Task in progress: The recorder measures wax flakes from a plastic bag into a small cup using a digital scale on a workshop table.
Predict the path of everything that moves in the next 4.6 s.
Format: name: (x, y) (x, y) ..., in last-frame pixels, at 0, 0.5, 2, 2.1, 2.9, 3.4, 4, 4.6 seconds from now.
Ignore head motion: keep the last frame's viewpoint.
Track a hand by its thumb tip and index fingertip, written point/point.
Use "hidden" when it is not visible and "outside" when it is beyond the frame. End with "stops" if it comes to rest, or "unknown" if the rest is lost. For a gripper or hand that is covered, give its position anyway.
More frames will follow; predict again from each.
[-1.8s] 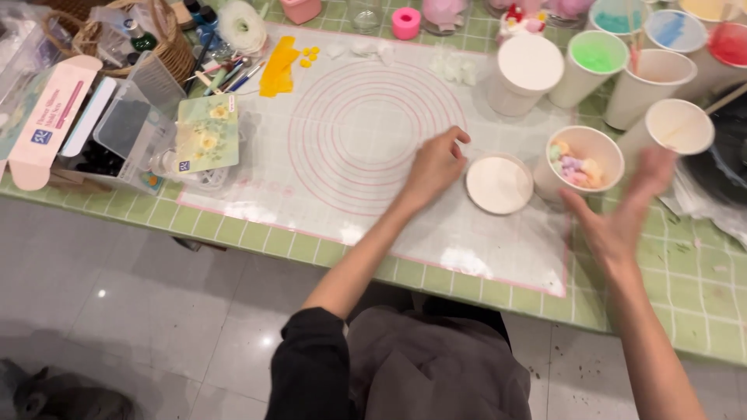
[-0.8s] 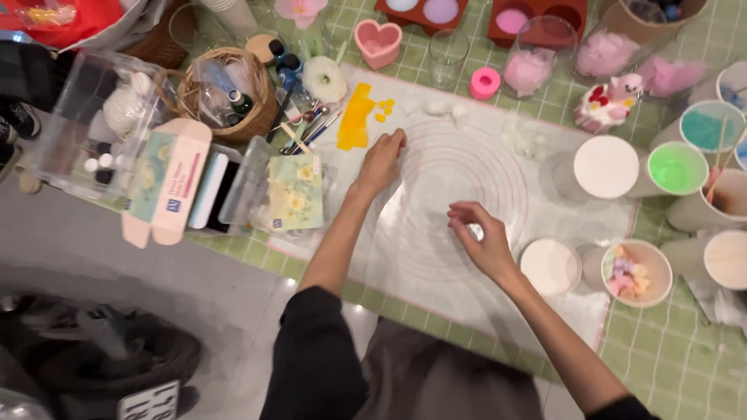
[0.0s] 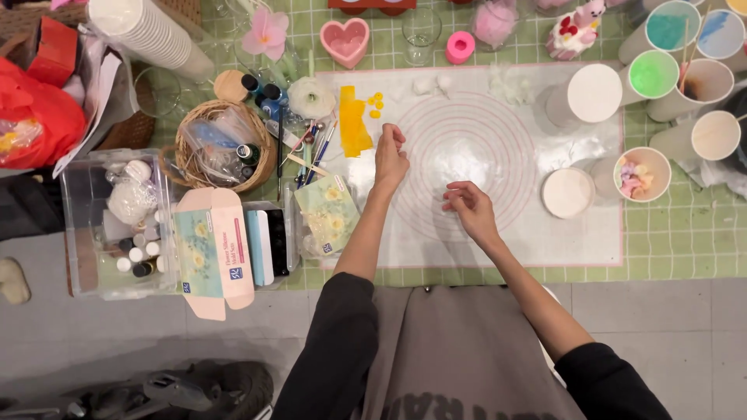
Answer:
left hand: (400, 157)/(399, 137) (402, 156)/(407, 137) (632, 180)/(637, 169) (641, 174)/(646, 165) (689, 186)/(692, 173) (479, 93)/(470, 125) outside outside
right hand: (453, 197)/(448, 188) (439, 196)/(433, 187) (657, 202)/(653, 191) (690, 203)/(687, 195) outside/(738, 179) (531, 163)/(522, 152) (405, 128)/(402, 130) (383, 76)/(380, 80)

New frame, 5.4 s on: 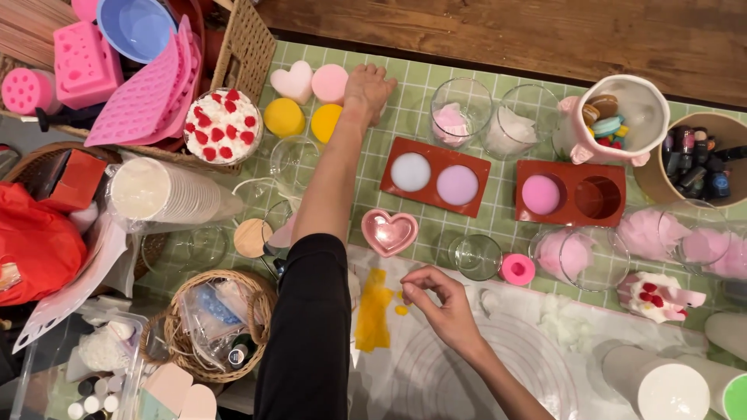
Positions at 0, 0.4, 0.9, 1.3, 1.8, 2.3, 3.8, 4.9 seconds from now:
pink and brown layered wax cylinder: (376, 97) (376, 97) (481, 266) outside outside outside outside outside
left hand: (369, 112)/(388, 85) (369, 105)/(385, 72) (454, 297)/(508, 240) outside outside outside outside outside
right hand: (407, 289)/(404, 286) (410, 289)/(407, 286) (540, 309)/(483, 267) outside/(535, 394) outside outside outside outside

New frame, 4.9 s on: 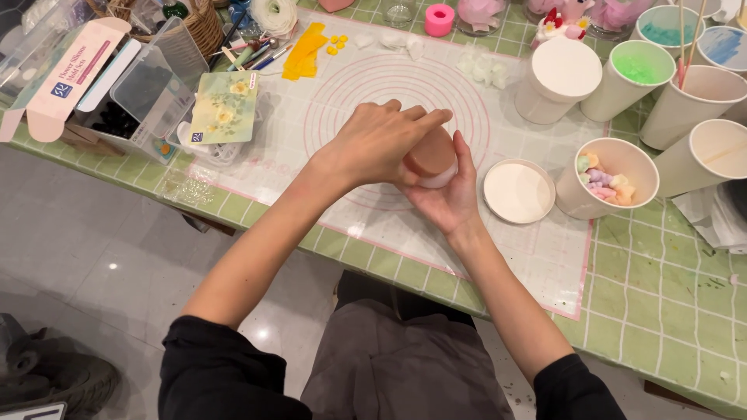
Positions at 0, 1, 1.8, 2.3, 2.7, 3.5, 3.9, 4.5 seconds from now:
pink and brown layered wax cylinder: (431, 157) (439, 152) (449, 155) (448, 146) (455, 144) (454, 148) (451, 155) (456, 159)
left hand: (411, 178)/(445, 114) (449, 162)/(467, 112) (436, 186)/(475, 129) (438, 179)/(482, 109) (451, 174)/(487, 109) (438, 182)/(482, 118) (440, 188)/(477, 122) (438, 194)/(480, 126)
right hand: (461, 135)/(415, 127) (469, 138)/(425, 131) (477, 135)/(432, 125) (478, 137)/(436, 125) (487, 134)/(443, 120) (493, 134)/(440, 125) (482, 137)/(433, 134) (478, 142)/(430, 141)

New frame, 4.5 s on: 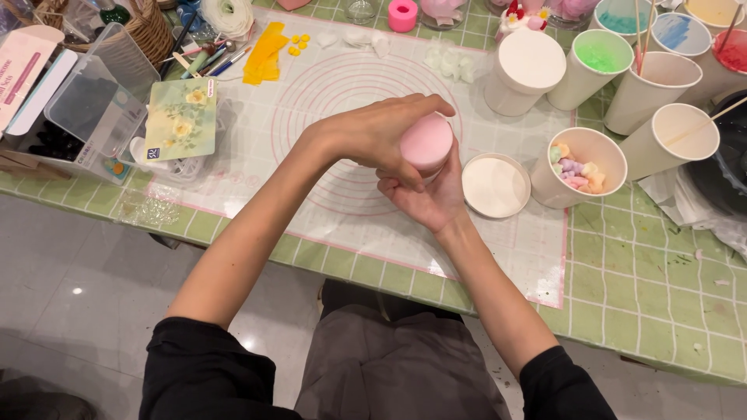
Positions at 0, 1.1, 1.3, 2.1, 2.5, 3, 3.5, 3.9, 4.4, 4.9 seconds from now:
pink and brown layered wax cylinder: (426, 147) (418, 145) (417, 143) (363, 124) (363, 130) (366, 131) (367, 130) (370, 133) (364, 131) (363, 131)
left hand: (411, 184)/(448, 112) (410, 185)/(435, 79) (411, 182)/(439, 81) (372, 157)/(358, 69) (370, 167)/(363, 84) (360, 161)/(382, 106) (361, 160)/(377, 109) (358, 163)/(383, 123) (357, 154)/(379, 122) (358, 155)/(379, 118)
right hand: (446, 128)/(398, 130) (450, 124)/(400, 122) (448, 123)/(397, 121) (452, 124)/(418, 124) (452, 124)/(421, 125) (448, 128)/(420, 131) (443, 131)/(421, 134) (439, 134)/(418, 136) (431, 133)/(410, 134) (429, 134)/(409, 135)

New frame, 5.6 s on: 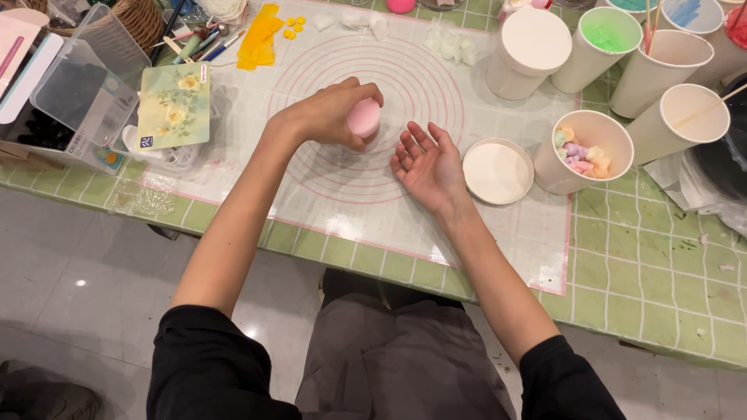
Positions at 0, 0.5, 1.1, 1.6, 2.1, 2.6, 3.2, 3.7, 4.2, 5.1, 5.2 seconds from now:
left hand: (357, 151)/(377, 106) (357, 150)/(377, 107) (341, 140)/(340, 72) (355, 154)/(342, 107) (357, 151)/(341, 106) (354, 152)/(340, 105) (354, 151)/(339, 101) (353, 151)/(337, 100) (311, 148)/(311, 91) (309, 152)/(321, 104) (309, 154)/(322, 109)
right hand: (431, 126)/(411, 127) (430, 127)/(411, 128) (397, 139)/(400, 115) (355, 153)/(388, 101) (355, 151)/(385, 99) (358, 158)/(389, 98) (382, 159)/(383, 103) (386, 157)/(381, 103) (401, 156)/(395, 105) (404, 165)/(404, 94) (405, 166)/(404, 93)

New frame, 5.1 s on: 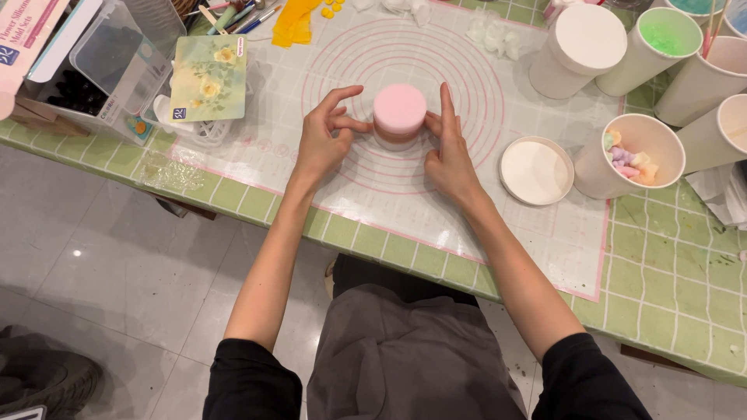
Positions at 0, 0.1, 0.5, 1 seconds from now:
left hand: (343, 135)/(361, 87) (343, 137)/(362, 92) (346, 131)/(363, 101) (395, 131)/(389, 70)
right hand: (436, 157)/(447, 83) (438, 158)/(447, 83) (427, 150)/(431, 95) (472, 116)/(460, 108)

